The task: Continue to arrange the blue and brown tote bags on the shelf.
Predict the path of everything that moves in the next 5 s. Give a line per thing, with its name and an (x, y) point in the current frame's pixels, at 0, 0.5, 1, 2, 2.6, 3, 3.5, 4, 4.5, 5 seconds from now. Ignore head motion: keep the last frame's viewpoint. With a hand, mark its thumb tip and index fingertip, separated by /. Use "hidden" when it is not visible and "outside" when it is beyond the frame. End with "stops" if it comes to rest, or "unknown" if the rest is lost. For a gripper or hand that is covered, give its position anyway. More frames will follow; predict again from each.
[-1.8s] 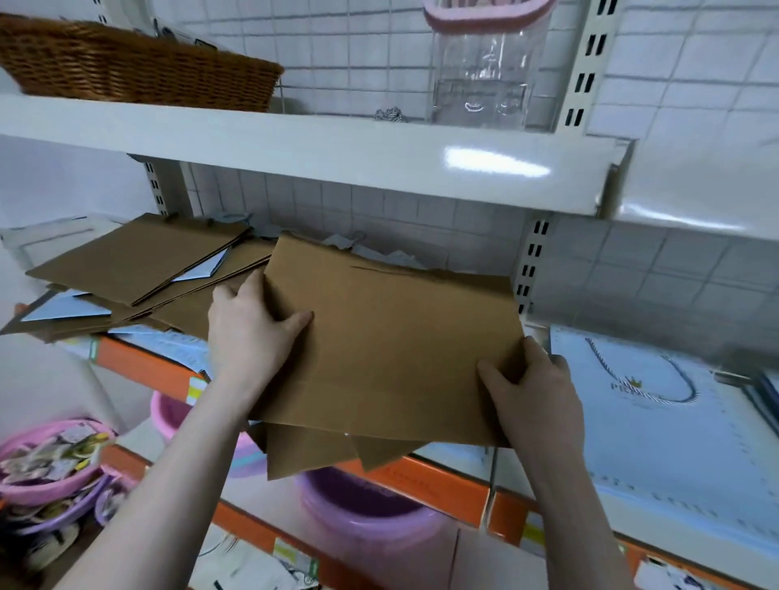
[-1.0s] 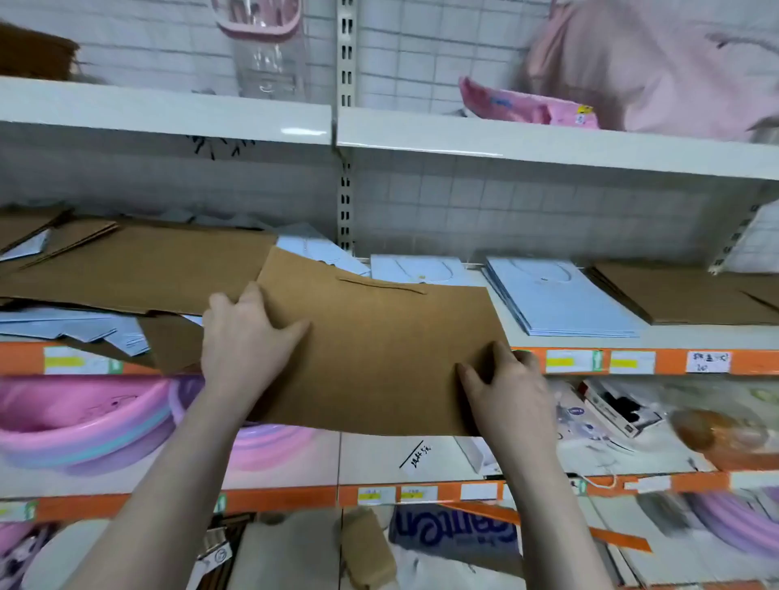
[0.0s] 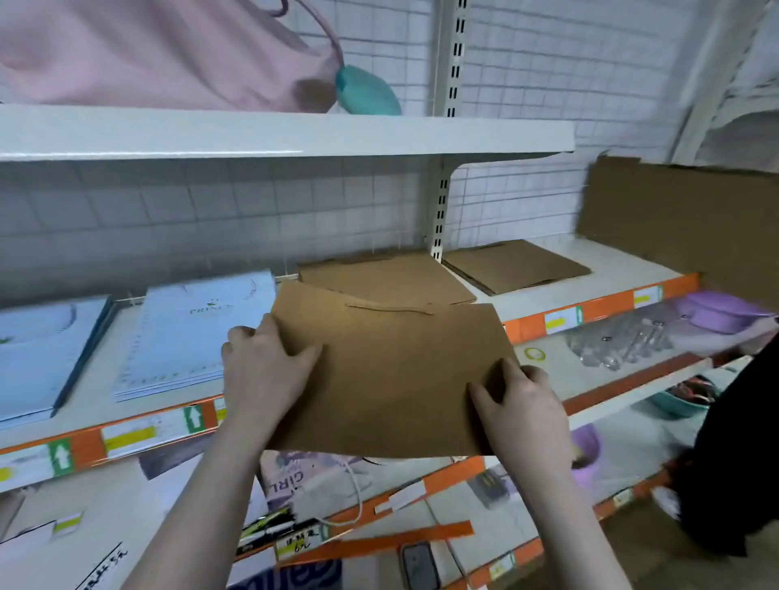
small brown paper bag: (387, 375) (476, 294) (534, 269) (515, 266) (521, 263) (520, 264) (520, 264) hidden hidden hidden
left hand: (317, 340)/(275, 332) (431, 270)/(394, 260) (499, 262)/(466, 260) (492, 266)/(461, 266) (494, 259)/(463, 256) (494, 266)/(468, 256) (428, 342)/(383, 329) outside unknown
right hand: (475, 377)/(497, 372) (535, 286)/(549, 285) (574, 258)/(579, 247) (546, 257)/(551, 255) (546, 253)/(551, 247) (547, 274)/(549, 259) (485, 322)/(480, 299) (320, 432)/(305, 383) outside outside

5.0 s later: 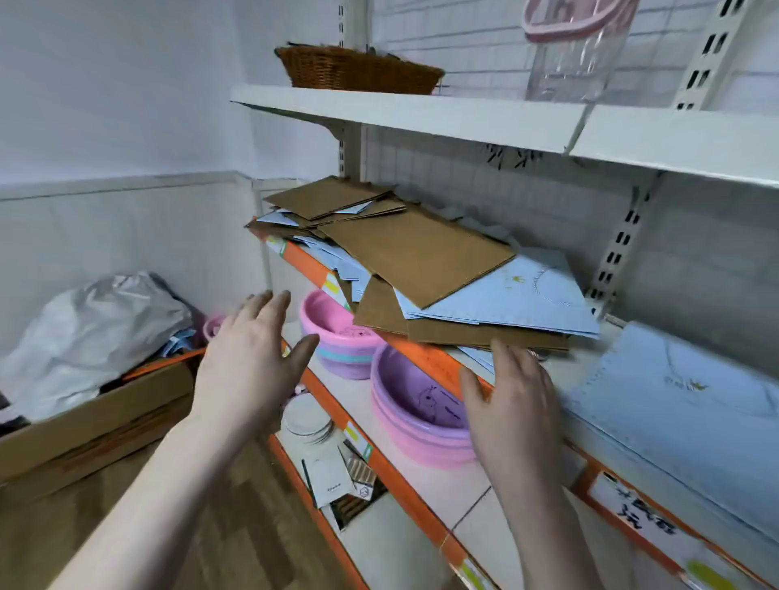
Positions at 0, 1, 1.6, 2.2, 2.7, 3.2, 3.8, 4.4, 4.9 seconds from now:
large brown paper bag: (416, 252) (404, 248) (421, 262) (424, 265) (420, 255) (385, 259) (379, 301) outside outside
left hand: (313, 332)/(283, 288) (378, 236)/(377, 218) (392, 242)/(397, 235) (399, 241)/(386, 210) (386, 219)/(389, 188) (367, 228)/(364, 197) (370, 261)/(368, 219) outside/(569, 436) outside
right hand: (467, 370)/(496, 341) (423, 264)/(461, 260) (462, 290)/(502, 297) (469, 292)/(505, 302) (479, 292)/(521, 307) (444, 289)/(484, 301) (450, 354)/(498, 375) unknown

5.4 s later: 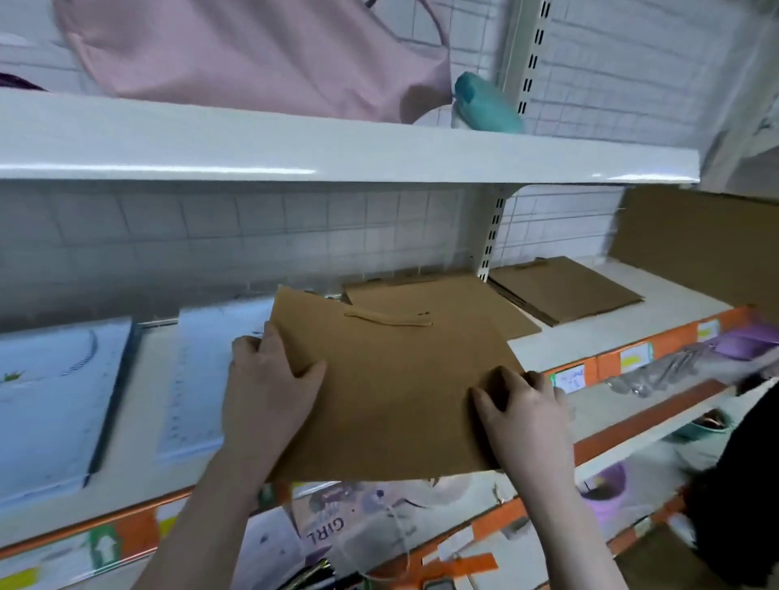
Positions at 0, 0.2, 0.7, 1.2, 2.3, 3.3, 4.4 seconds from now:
large brown paper bag: (392, 392) (428, 359) (442, 327) (434, 320) (445, 307) stops
left hand: (321, 355)/(272, 321) (377, 333)/(330, 314) (408, 318)/(371, 313) (407, 316)/(375, 315) (223, 470)/(158, 450) unknown
right hand: (477, 383)/(498, 375) (502, 339)/(514, 332) (503, 309)/(505, 299) (490, 303)/(494, 300) (346, 385)/(351, 347) outside unknown

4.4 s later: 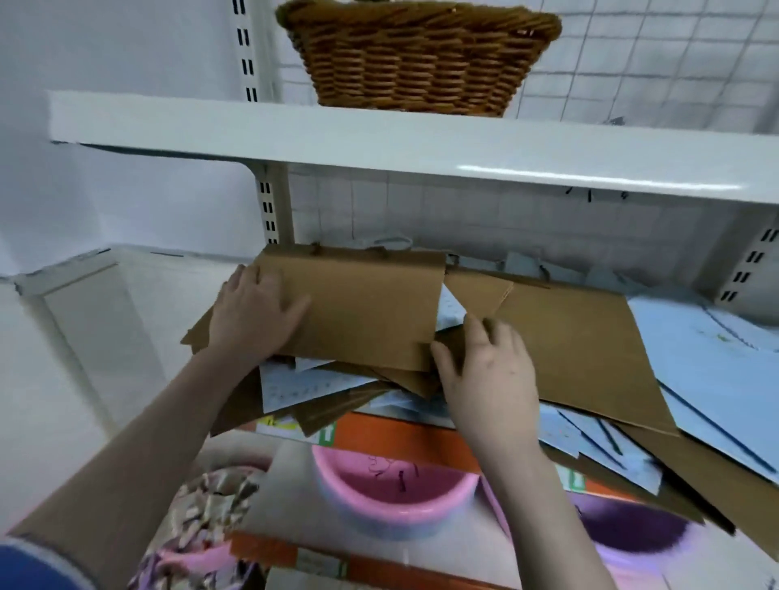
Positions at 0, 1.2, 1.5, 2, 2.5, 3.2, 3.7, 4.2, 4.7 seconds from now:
small brown paper bag: (347, 307) (315, 299) (314, 313) (376, 351) outside outside outside outside outside
left hand: (308, 295)/(277, 270) (243, 272)/(211, 245) (233, 285)/(205, 258) (296, 318)/(245, 274) (762, 477)/(655, 396) outside outside outside outside
right hand: (436, 350)/(468, 342) (401, 319)/(449, 290) (408, 324)/(460, 295) (493, 367)/(540, 340) outside outside outside outside outside

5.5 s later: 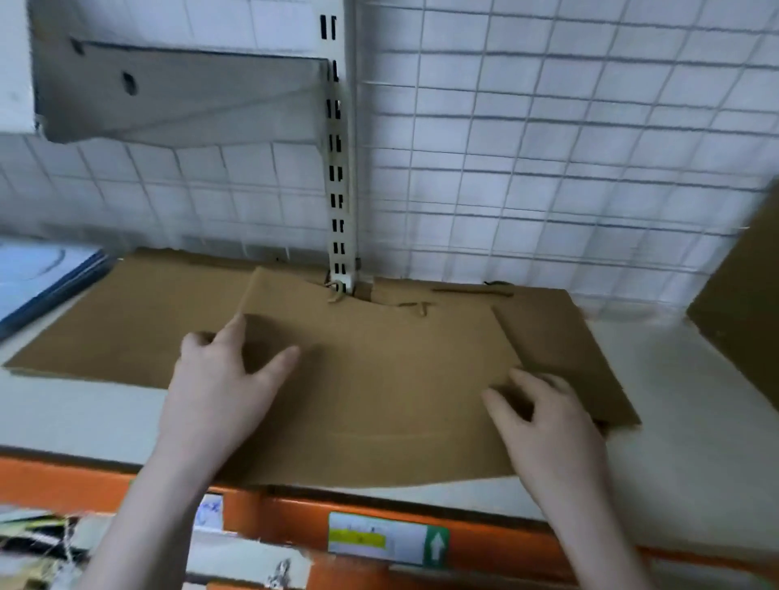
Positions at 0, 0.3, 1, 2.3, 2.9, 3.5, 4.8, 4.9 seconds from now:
small brown paper bag: (377, 389) (396, 394) (472, 364) (463, 350) (469, 352) (484, 352) (365, 370) (365, 370)
left hand: (296, 346)/(250, 317) (302, 368)/(233, 325) (387, 323)/(334, 286) (388, 334)/(364, 334) (392, 353)/(356, 317) (446, 420)/(397, 337) outside outside
right hand: (488, 379)/(508, 352) (510, 375)/(521, 341) (578, 361)/(587, 339) (531, 364)/(557, 348) (507, 417)/(523, 349) (510, 406)/(517, 346) (69, 565)/(115, 490) outside

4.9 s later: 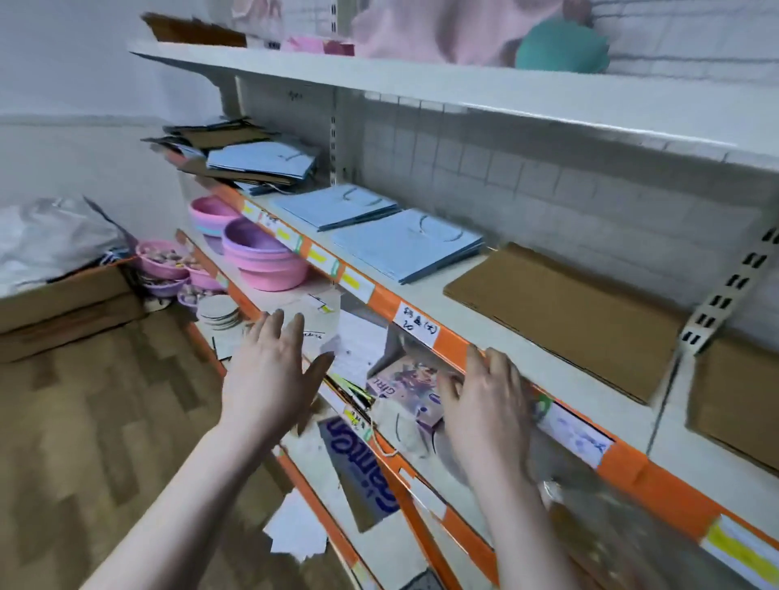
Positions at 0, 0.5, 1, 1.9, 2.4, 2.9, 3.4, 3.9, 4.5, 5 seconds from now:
light blue Prince paper bag: hidden (202, 124) (202, 124) (202, 124) (202, 124) (198, 125) (196, 122) (186, 113) (157, 120) (130, 141)
left hand: (322, 365)/(292, 335) (194, 275)/(167, 250) (150, 184)/(130, 171) (117, 123)/(111, 116) (162, 113)/(162, 110) (193, 121)/(197, 120) (194, 117)/(195, 110) (175, 103)/(176, 95) (152, 108)/(151, 111) (132, 129)/(139, 123)
right hand: (441, 378)/(470, 354) (295, 276)/(322, 257) (235, 190)/(256, 179) (165, 131)/(183, 132) (184, 115)/(203, 115) (194, 121)/(214, 123) (192, 121)/(212, 117) (193, 113)/(211, 118) (161, 117)/(180, 117) (120, 139)/(136, 141)

